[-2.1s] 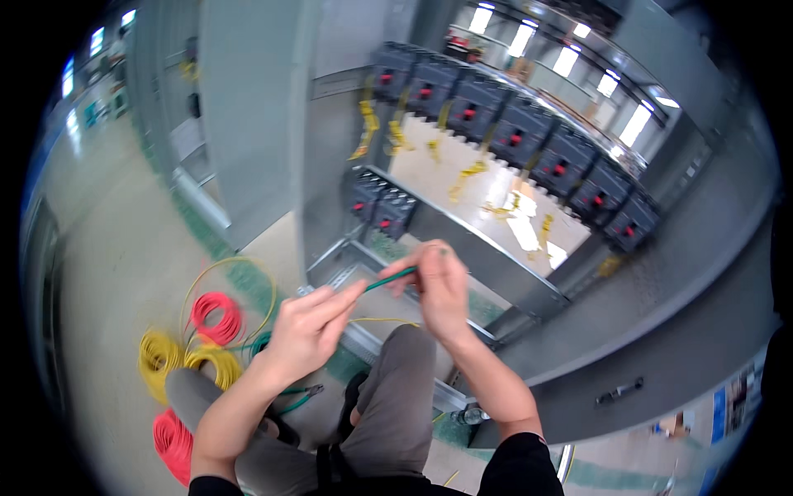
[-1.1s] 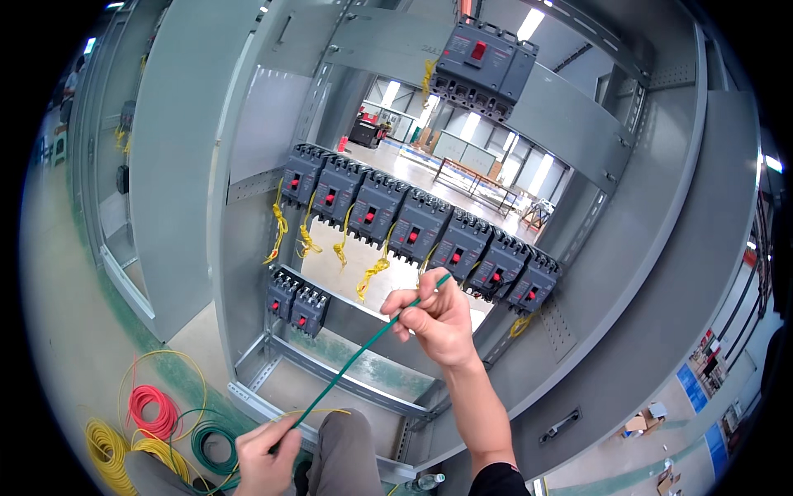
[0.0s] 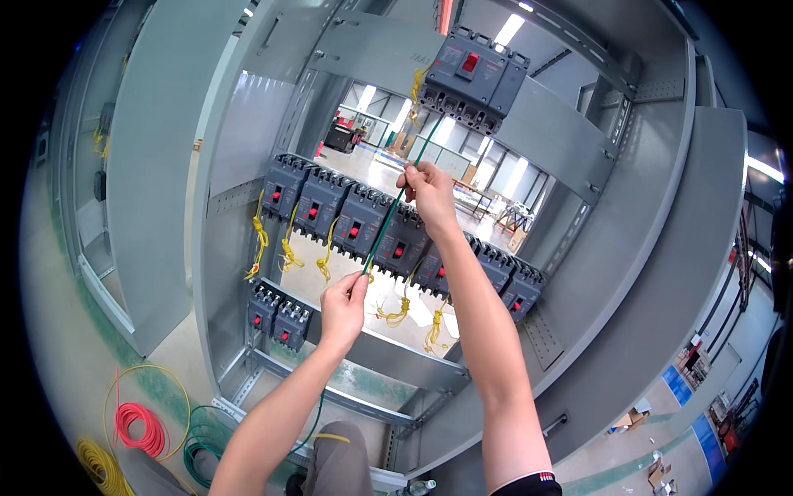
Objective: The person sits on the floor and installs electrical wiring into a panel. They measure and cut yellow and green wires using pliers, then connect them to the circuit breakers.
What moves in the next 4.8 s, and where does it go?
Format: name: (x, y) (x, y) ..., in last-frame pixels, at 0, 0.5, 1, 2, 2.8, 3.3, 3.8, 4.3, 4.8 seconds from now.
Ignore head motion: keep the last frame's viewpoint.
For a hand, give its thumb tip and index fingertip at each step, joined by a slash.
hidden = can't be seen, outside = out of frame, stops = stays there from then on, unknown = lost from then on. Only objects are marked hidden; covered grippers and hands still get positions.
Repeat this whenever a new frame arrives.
green wire: (378, 243) (386, 244) (398, 220) (402, 218) (401, 218) (401, 217) (386, 206) (383, 211) (370, 218)
left hand: (366, 277)/(366, 275) (377, 272)/(379, 275) (391, 240)/(387, 240) (396, 234)/(392, 239) (397, 232)/(393, 238) (395, 233)/(390, 237) (381, 222)/(377, 227) (380, 227)/(374, 231) (368, 236)/(363, 242)
right hand: (408, 167)/(402, 168) (418, 165)/(410, 167) (419, 166)/(412, 165) (420, 169)/(415, 163) (422, 168)/(415, 163) (421, 169)/(415, 163) (399, 175)/(406, 157) (431, 167)/(424, 163) (467, 217)/(473, 233)

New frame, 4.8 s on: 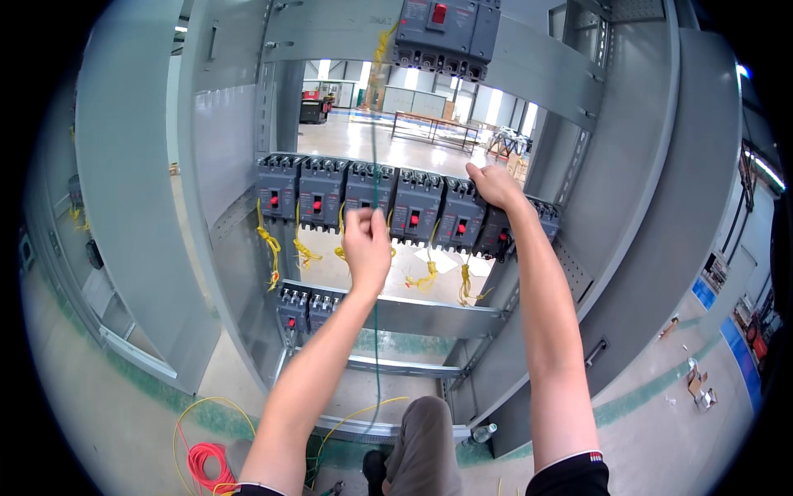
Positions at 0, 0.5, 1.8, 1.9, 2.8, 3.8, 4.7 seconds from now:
green wire: (375, 195) (450, 387) (458, 411) (457, 412) (461, 379) (463, 366) (463, 368)
left hand: (379, 213)/(375, 219) (447, 405)/(448, 401) (448, 443)/(446, 440) (448, 443)/(446, 440) (441, 447)/(438, 444) stops

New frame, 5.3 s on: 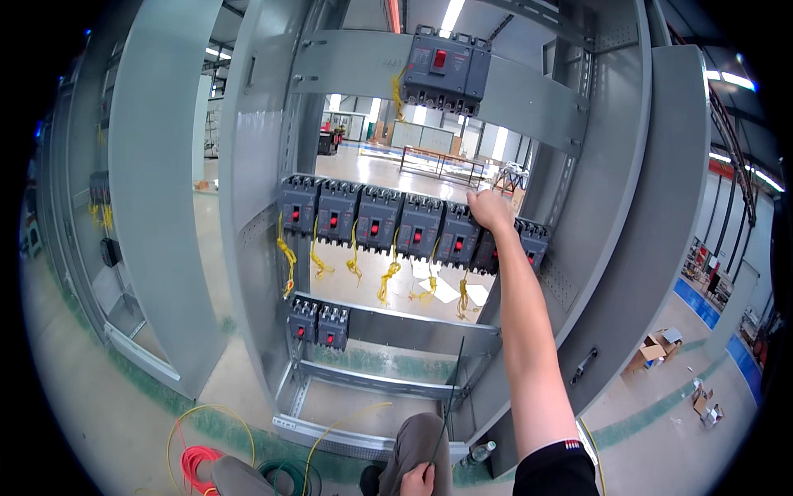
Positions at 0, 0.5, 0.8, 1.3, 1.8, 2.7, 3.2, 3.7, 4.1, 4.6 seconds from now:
green wire: (444, 424) (449, 453) (451, 453) (435, 454) (429, 441) (429, 451) (368, 298) (386, 262) (393, 260) (397, 255)
left hand: (434, 467)/(432, 464) outside outside outside outside outside (367, 342)/(366, 333) (382, 294)/(381, 288) (387, 290)/(385, 282) (394, 283)/(393, 278)

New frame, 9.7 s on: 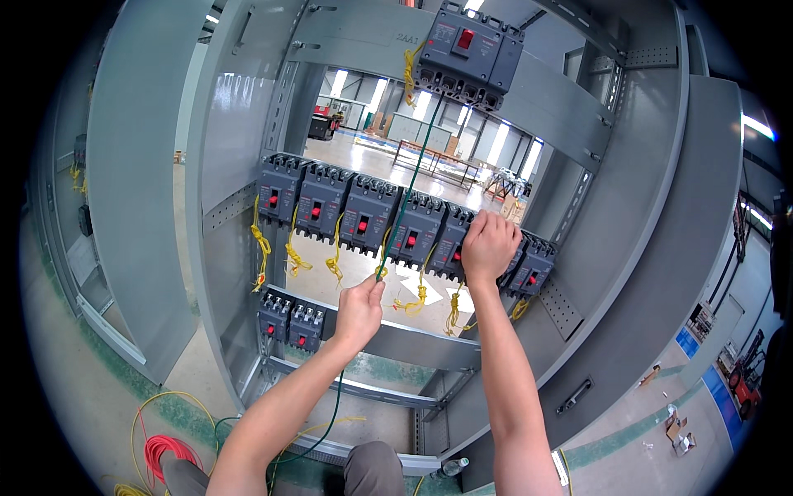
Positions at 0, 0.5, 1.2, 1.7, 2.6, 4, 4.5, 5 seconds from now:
green wire: (385, 254) (385, 253) (379, 265) (343, 436) (347, 423) (337, 423) (348, 421) (346, 431)
left hand: (381, 285)/(381, 281) (380, 284)/(379, 281) (380, 301)/(380, 302) (355, 481)/(361, 480) outside outside stops

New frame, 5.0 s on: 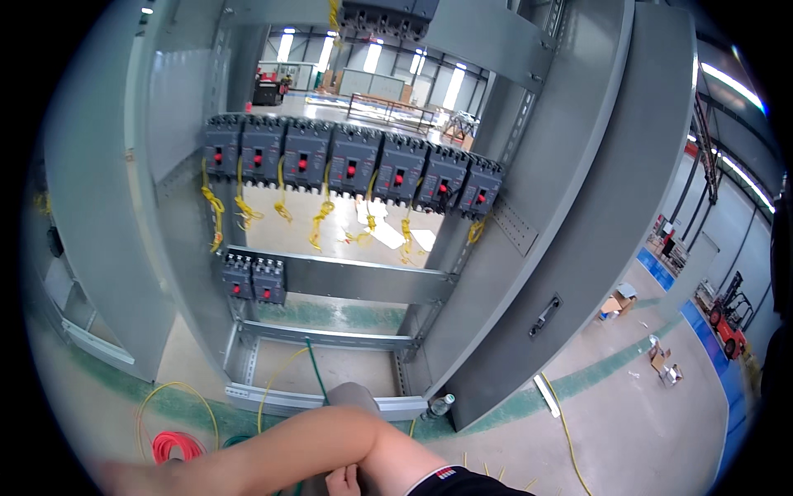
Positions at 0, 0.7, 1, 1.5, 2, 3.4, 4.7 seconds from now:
green wire: (320, 378) (395, 463) (374, 469) (379, 465) (373, 454) (328, 407) (326, 220)
left hand: (352, 466)/(353, 465) (387, 481)/(382, 484) (372, 486)/(367, 490) (374, 492)/(368, 495) (371, 494)/outside (334, 429)/(337, 430) (326, 258)/(331, 258)

